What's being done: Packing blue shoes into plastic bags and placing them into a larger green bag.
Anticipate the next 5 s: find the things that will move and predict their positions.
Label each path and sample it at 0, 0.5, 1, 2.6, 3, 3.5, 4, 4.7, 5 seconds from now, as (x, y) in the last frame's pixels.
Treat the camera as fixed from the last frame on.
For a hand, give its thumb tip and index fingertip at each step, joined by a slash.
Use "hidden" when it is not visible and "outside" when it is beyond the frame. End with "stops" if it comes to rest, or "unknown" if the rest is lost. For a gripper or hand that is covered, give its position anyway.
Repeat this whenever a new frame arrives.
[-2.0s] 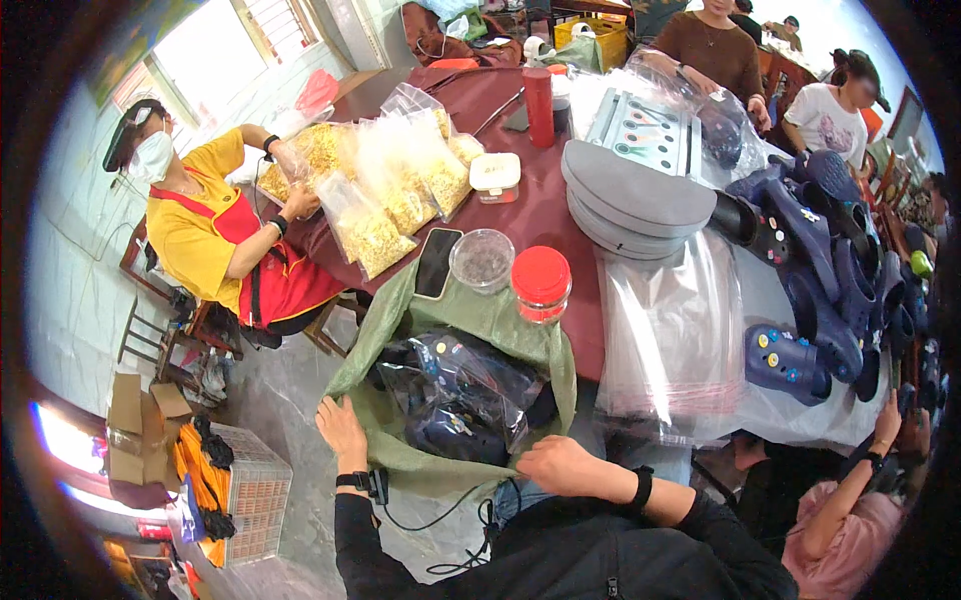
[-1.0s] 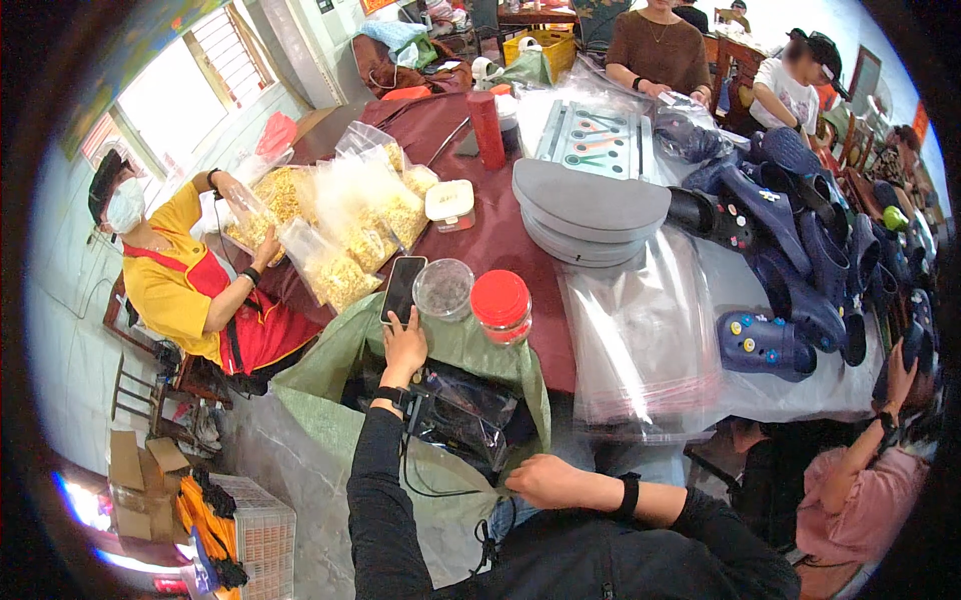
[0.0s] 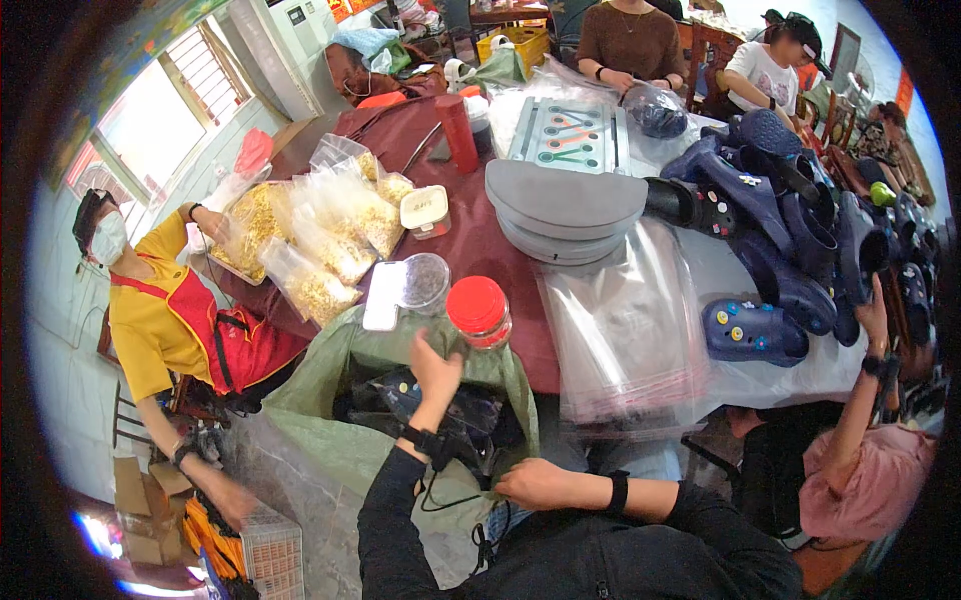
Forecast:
large green woven bag: (411, 411) (405, 407) (416, 414) (435, 403) stops
jar with red lid: (479, 312) (479, 285) stops
blue clog with round yellow and blue charms: (754, 333) (754, 333) (754, 333) (752, 338) (742, 350) (724, 322) (731, 386) (674, 444) (671, 422)
left hand: (456, 348)/(424, 327) (489, 319)/(456, 306) (493, 434)/(474, 425) (584, 412)/(596, 385) (585, 407)/(596, 378) (591, 408)/(596, 378) (599, 387)/(612, 363) (613, 364)/(624, 340) (609, 362)/(621, 336)
right hand: (512, 498)/(508, 492) (515, 497)/(512, 490) (545, 489)/(545, 481) (744, 347)/(774, 340) (729, 342)/(742, 349) (704, 344)/(713, 347) (758, 410)/(746, 413) (697, 451)/(680, 452) (690, 423)/(675, 420)

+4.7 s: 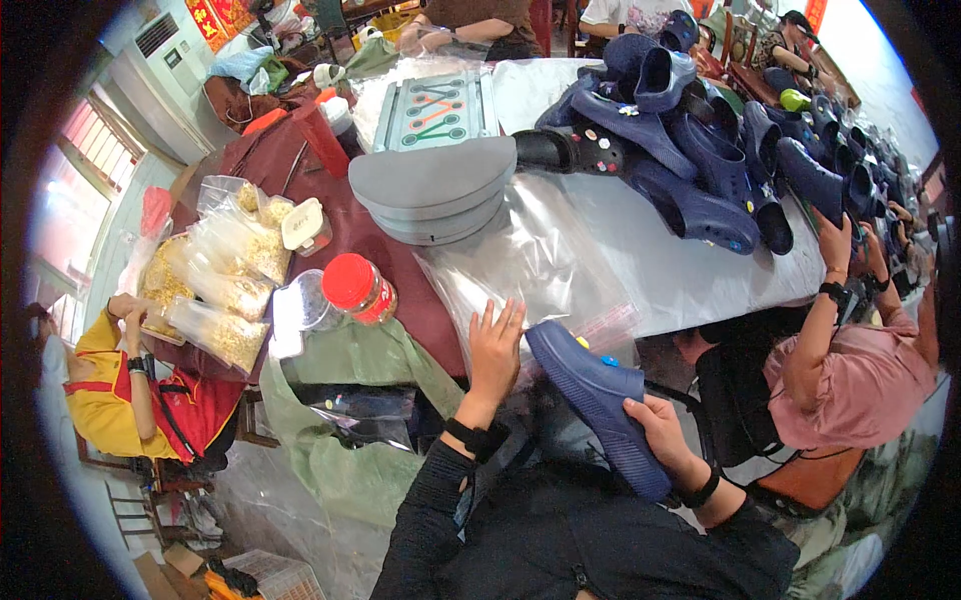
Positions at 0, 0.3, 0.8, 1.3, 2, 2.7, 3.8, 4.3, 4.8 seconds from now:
blue clog with round yellow and blue charms: (598, 402) (586, 381) (590, 379) (626, 302) (635, 241) stops
left hand: (518, 330)/(522, 304) (513, 330)/(516, 301) (509, 334)/(504, 302) (492, 326)/(482, 306) (491, 332)/(483, 310) (490, 338)/(488, 320) (484, 296)/(461, 267) (448, 230)/(389, 215) (448, 228)/(396, 225)
right hand: (627, 402)/(610, 407) (609, 376)/(593, 376) (607, 368)/(593, 367) (643, 336)/(638, 316) (528, 312)/(515, 282) (541, 310)/(531, 299) (551, 312)/(551, 311) stops

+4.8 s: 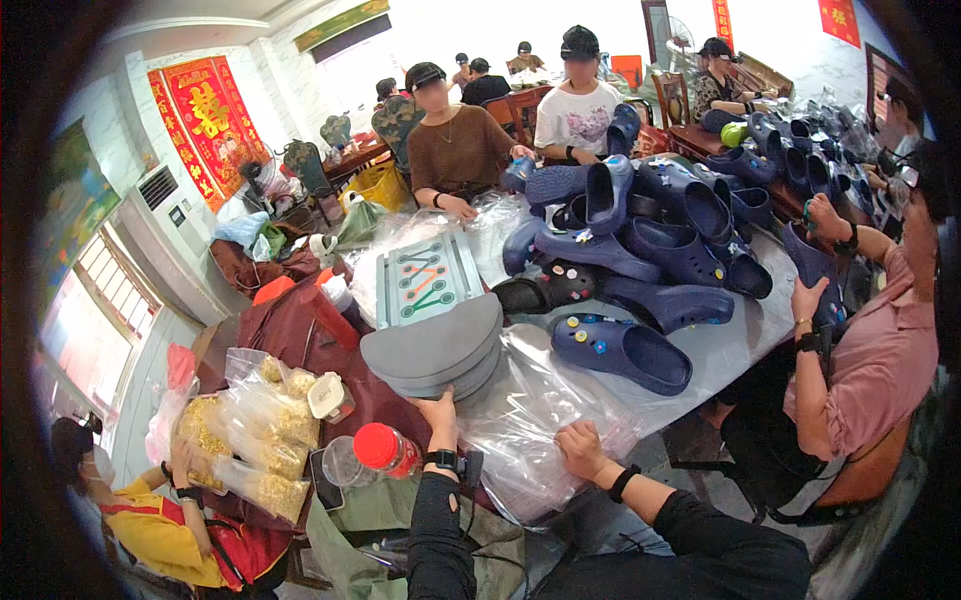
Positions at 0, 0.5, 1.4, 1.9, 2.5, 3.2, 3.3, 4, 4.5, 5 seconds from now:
left hand: (455, 382)/(407, 387) (456, 389)/(399, 397) (541, 476)/(514, 451) (526, 475)/(516, 456) (520, 479)/(517, 466) (550, 480)/(529, 457) (542, 466)/(517, 444) (498, 431)/(469, 410) (468, 402)/(451, 380) (468, 402)/(446, 381)
right hand: (562, 442)/(562, 440) (556, 446)/(555, 443) (555, 440)/(557, 438) (592, 421)/(588, 411) (585, 429)/(590, 426) (600, 414)/(597, 400) (601, 418)/(599, 404) (603, 402)/(602, 397) (605, 416)/(602, 409) (613, 419)/(615, 413)

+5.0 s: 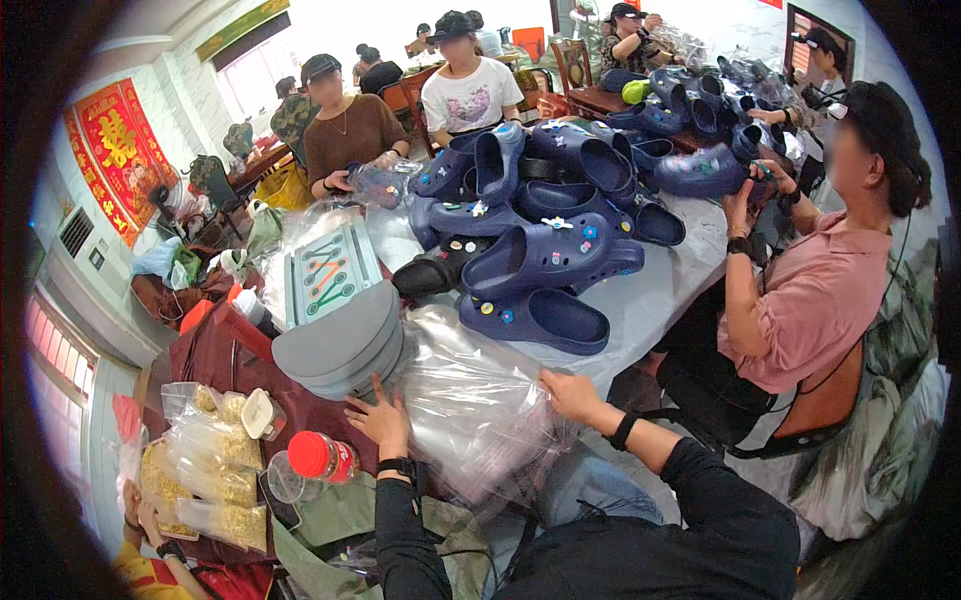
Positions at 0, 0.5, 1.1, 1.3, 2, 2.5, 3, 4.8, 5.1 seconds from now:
blue clog with round yellow and blue charms: (533, 319) (533, 319) (537, 316) (535, 319) (523, 329) (583, 419) (595, 441) (524, 440) (526, 439)
clear plastic bag: (478, 405) (465, 404) (471, 400) (471, 402) (464, 402) (462, 391) (446, 410) (441, 436) (441, 421)
left hand: (398, 392)/(373, 374) (504, 454)/(481, 425) (507, 459)/(500, 429) (508, 460)/(501, 431) (509, 457)/(511, 426) (519, 448)/(507, 423) (504, 424)/(491, 402) (518, 447)/(505, 411) (510, 441)/(497, 409)
right hand: (544, 386)/(545, 380) (523, 398)/(527, 383) (566, 351)/(566, 333) (560, 347)/(563, 337) (572, 336)/(581, 341) (650, 405)/(648, 406) (639, 448)/(641, 450) (561, 471)/(573, 456) (566, 479)/(574, 462)

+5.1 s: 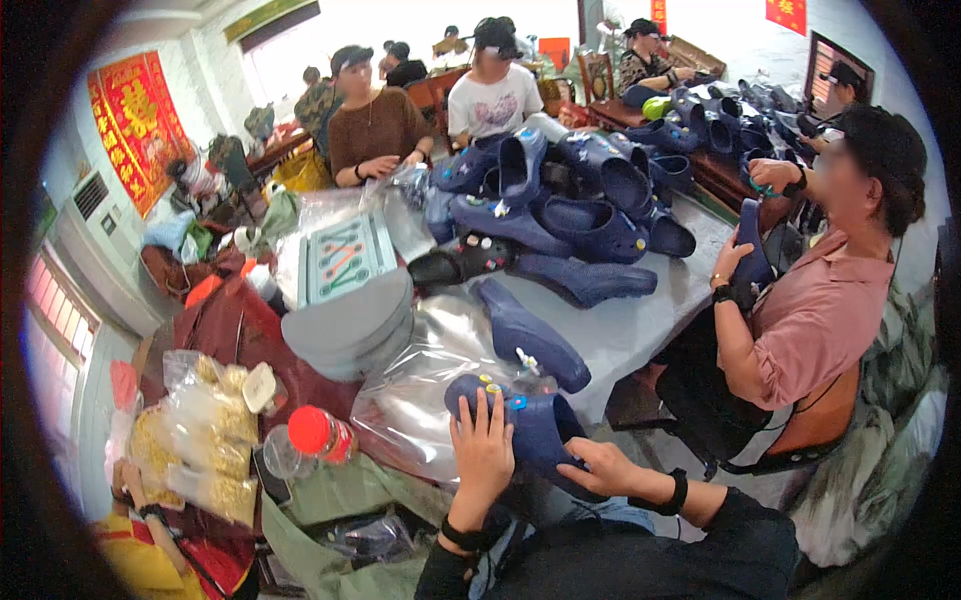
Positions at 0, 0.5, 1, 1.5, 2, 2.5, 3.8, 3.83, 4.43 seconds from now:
blue clog with round yellow and blue charms: (526, 429) (523, 423) (479, 400) (477, 395) (480, 384) (471, 400) (476, 384) (477, 384) (482, 390)
clear plastic bag: (443, 405) (451, 394) (431, 381) (418, 357) (441, 357) (448, 382) (464, 382) (465, 382) (443, 385)
left hand: (509, 431)/(499, 397) (512, 433)/(508, 401) (521, 453)/(537, 420) (439, 438)/(394, 430) (449, 441)/(454, 446) (451, 446)/(457, 456) (495, 434)/(493, 402) (498, 437)/(499, 404) (474, 447)/(425, 438)
right hand: (561, 472)/(570, 456) (565, 469)/(574, 455) (535, 447)/(539, 445) (524, 432)/(518, 430) (511, 425)/(504, 425) (497, 417)/(501, 428) (504, 428)/(514, 427) (505, 426)/(514, 424) (504, 401)/(502, 406)

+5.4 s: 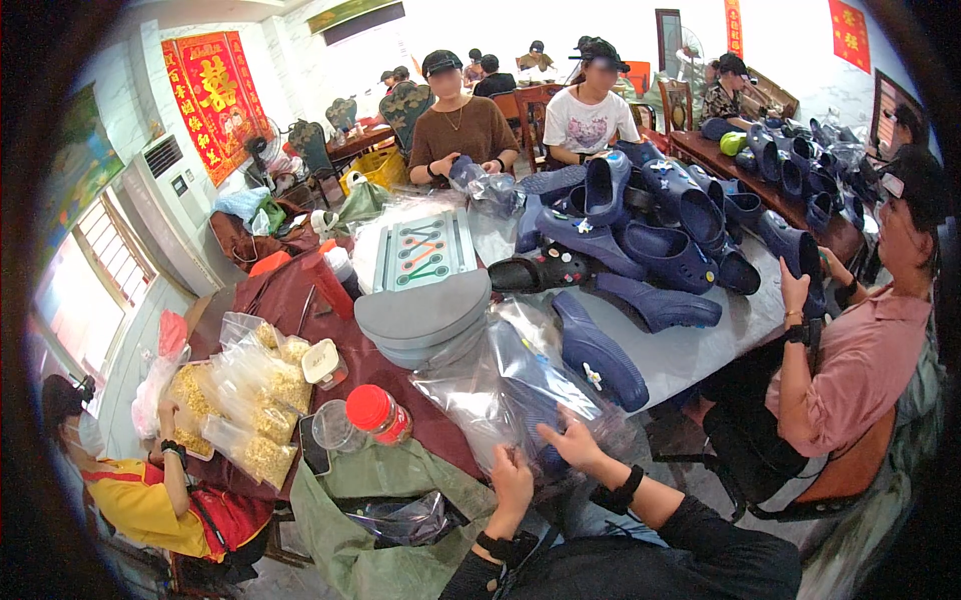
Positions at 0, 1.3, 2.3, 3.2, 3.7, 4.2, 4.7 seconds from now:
blue clog with round yellow and blue charms: (538, 390) (538, 371) (538, 372) (530, 377) stops
blue clog with white and flower charms: (599, 352) (599, 352) (599, 352) (599, 352) (621, 329) (630, 330) (609, 321)
left hand: (515, 449)/(512, 448) (501, 450)/(498, 451) (526, 451)/(519, 424) (530, 450)/(496, 425) (543, 451)/(500, 425) (525, 455)/(497, 426) (522, 456)/(499, 427)
right hand: (544, 422)/(555, 412) (553, 433)/(577, 392) (548, 433)/(572, 396) (604, 406)/(623, 376) (635, 376)/(676, 350) (643, 358)/(679, 341) (606, 335)/(638, 302)

